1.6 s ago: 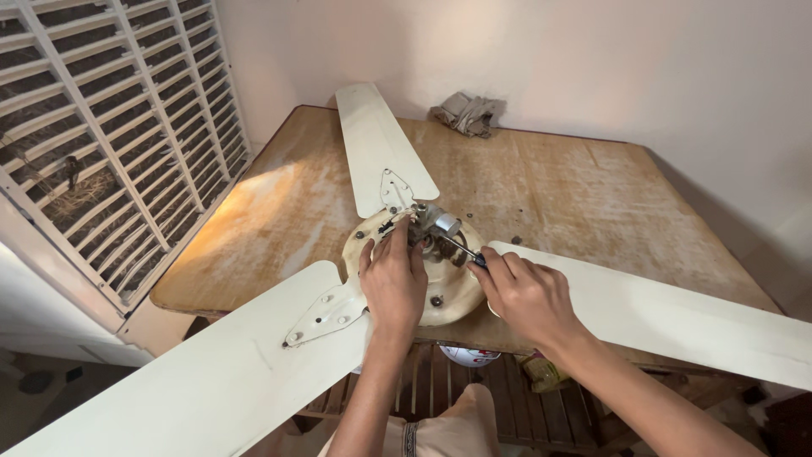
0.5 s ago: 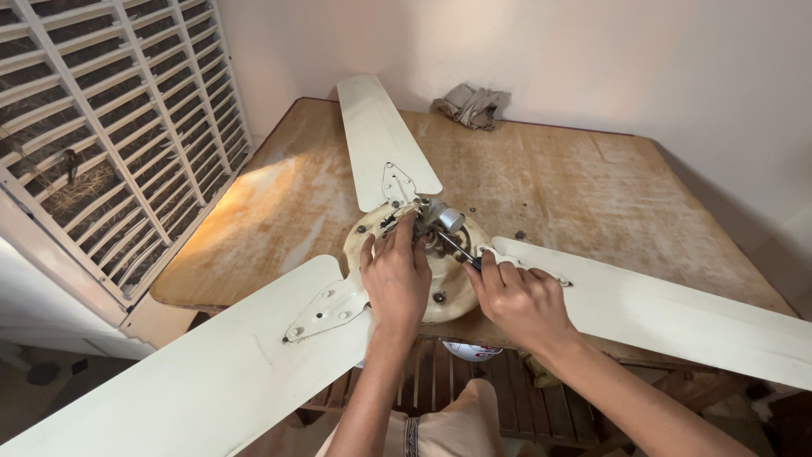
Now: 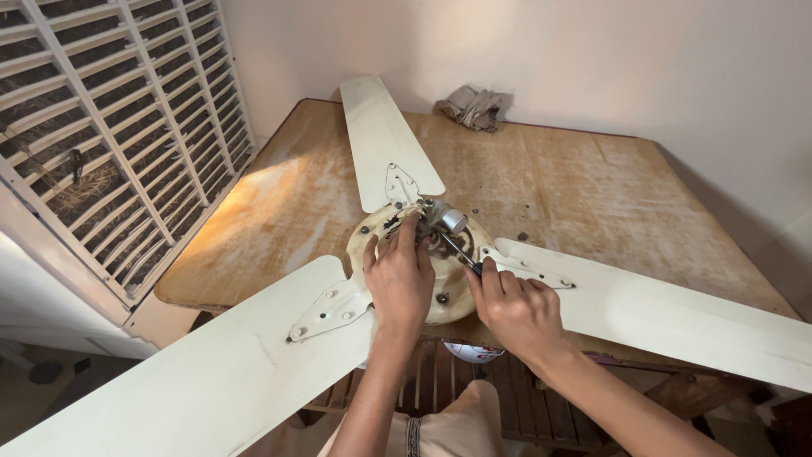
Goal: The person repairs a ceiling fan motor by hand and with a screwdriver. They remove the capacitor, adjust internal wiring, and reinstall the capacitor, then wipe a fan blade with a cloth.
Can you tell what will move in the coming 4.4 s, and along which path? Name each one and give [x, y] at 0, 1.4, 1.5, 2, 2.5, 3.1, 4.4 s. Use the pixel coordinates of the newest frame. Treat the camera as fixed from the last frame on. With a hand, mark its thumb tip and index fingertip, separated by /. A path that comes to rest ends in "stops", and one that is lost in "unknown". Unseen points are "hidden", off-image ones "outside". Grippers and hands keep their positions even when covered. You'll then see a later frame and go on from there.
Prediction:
black-handled screwdriver: [469, 261] [532, 253] [525, 261] [517, 219] [477, 216] [470, 220] [484, 224]
silver cylindrical capacitor: [452, 220] [452, 220] [452, 220] [452, 220] [456, 244] [464, 248] [473, 242]
left hand: [420, 244]/[412, 213] [410, 250]/[411, 213] [409, 251]/[410, 217] [411, 240]/[410, 217] [403, 248]/[418, 216] [458, 232]/[446, 228] [453, 246]/[455, 234]
right hand: [472, 274]/[491, 263] [535, 263]/[534, 247] [524, 263]/[526, 242] [521, 248]/[508, 208] [447, 263]/[466, 225] [451, 265]/[463, 231] [450, 265]/[473, 232]

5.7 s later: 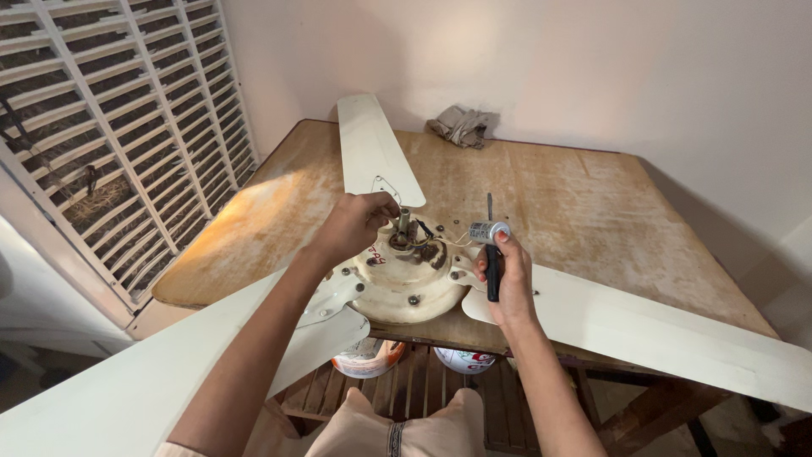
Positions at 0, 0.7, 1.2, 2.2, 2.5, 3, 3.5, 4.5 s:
black-handled screwdriver: [492, 250] [493, 253] [494, 244] [487, 268] [432, 279] [416, 277] [419, 276] [438, 257]
silver cylindrical capacitor: [490, 232] [477, 235] [457, 252] [405, 225] stops
left hand: [384, 220]/[395, 212] [415, 233]/[422, 237] [422, 226]/[429, 226] [388, 234]/[385, 210] [388, 238]/[388, 214] [383, 242]/[383, 214] [385, 239]/[384, 214] [387, 242]/[391, 221]
right hand: [503, 231]/[486, 241] [489, 236]/[482, 236] [471, 252]/[473, 232] [481, 282]/[493, 247] [433, 296]/[440, 275] [416, 290]/[424, 274] [416, 287]/[425, 272] [447, 272]/[444, 260]

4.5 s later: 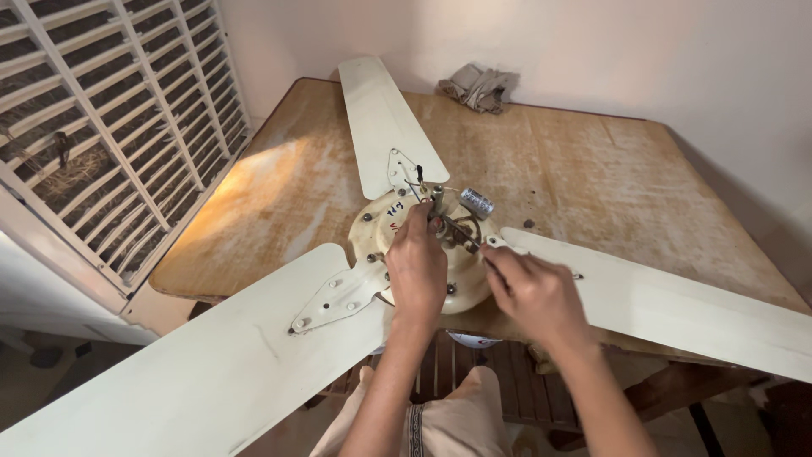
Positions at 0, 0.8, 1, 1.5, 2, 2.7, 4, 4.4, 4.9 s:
black-handled screwdriver: [482, 249] [476, 263] [476, 263] [476, 263] [477, 263] [473, 264] [483, 256] [480, 250] [483, 247]
right hand: [492, 266]/[489, 252] [478, 276]/[481, 257] [478, 277]/[482, 259] [476, 277]/[480, 257] [477, 277]/[481, 255] [472, 278]/[477, 258] [484, 266]/[501, 248] [500, 263]/[488, 240] [483, 256]/[493, 243]

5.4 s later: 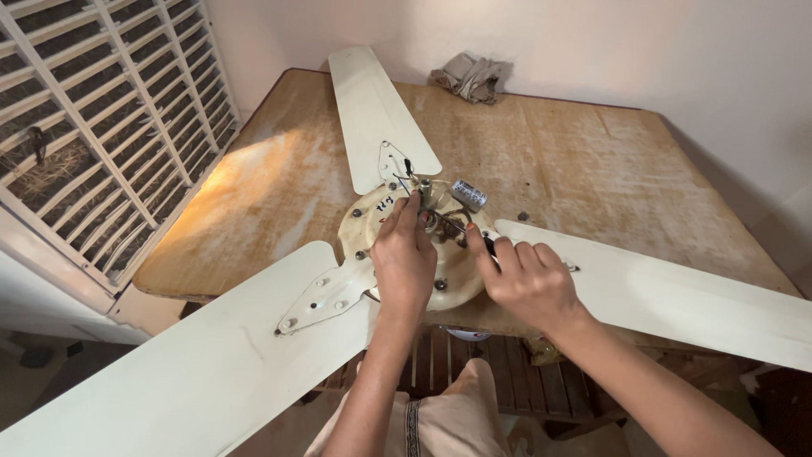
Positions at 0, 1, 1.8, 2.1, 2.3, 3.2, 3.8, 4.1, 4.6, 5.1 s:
right hand: [496, 245]/[476, 224] [490, 233]/[492, 240] [497, 237]/[487, 230] [496, 237]/[488, 229] [481, 245]/[485, 233] [492, 270]/[480, 238] [487, 267]/[479, 243] [485, 268]/[476, 242] [495, 263]/[483, 235] [488, 255]/[486, 248]

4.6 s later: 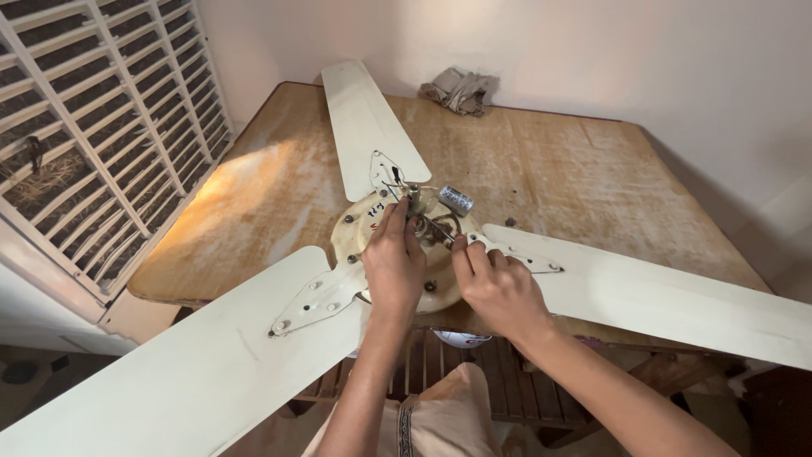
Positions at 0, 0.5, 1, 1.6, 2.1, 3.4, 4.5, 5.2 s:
right hand: [480, 265]/[468, 237] [473, 257]/[471, 250] [463, 250]/[476, 243] [478, 258]/[473, 240] [493, 262]/[472, 234] [476, 271]/[468, 247] stops

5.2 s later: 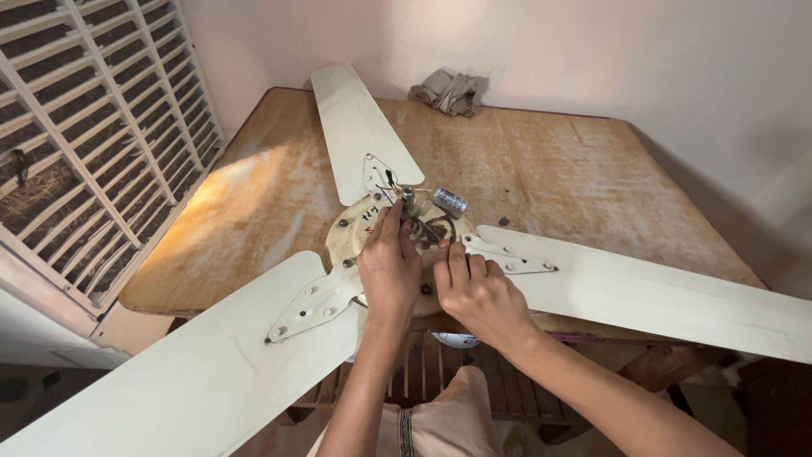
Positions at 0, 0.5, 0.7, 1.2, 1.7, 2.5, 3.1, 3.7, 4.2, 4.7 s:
right hand: [464, 269]/[456, 246] [474, 269]/[464, 252] [476, 264]/[462, 244] [468, 265]/[459, 245] [475, 261]/[463, 238] [481, 261]/[466, 240] [470, 275]/[461, 251] [464, 271]/[456, 253] [460, 272]/[457, 260] [461, 277]/[460, 267]

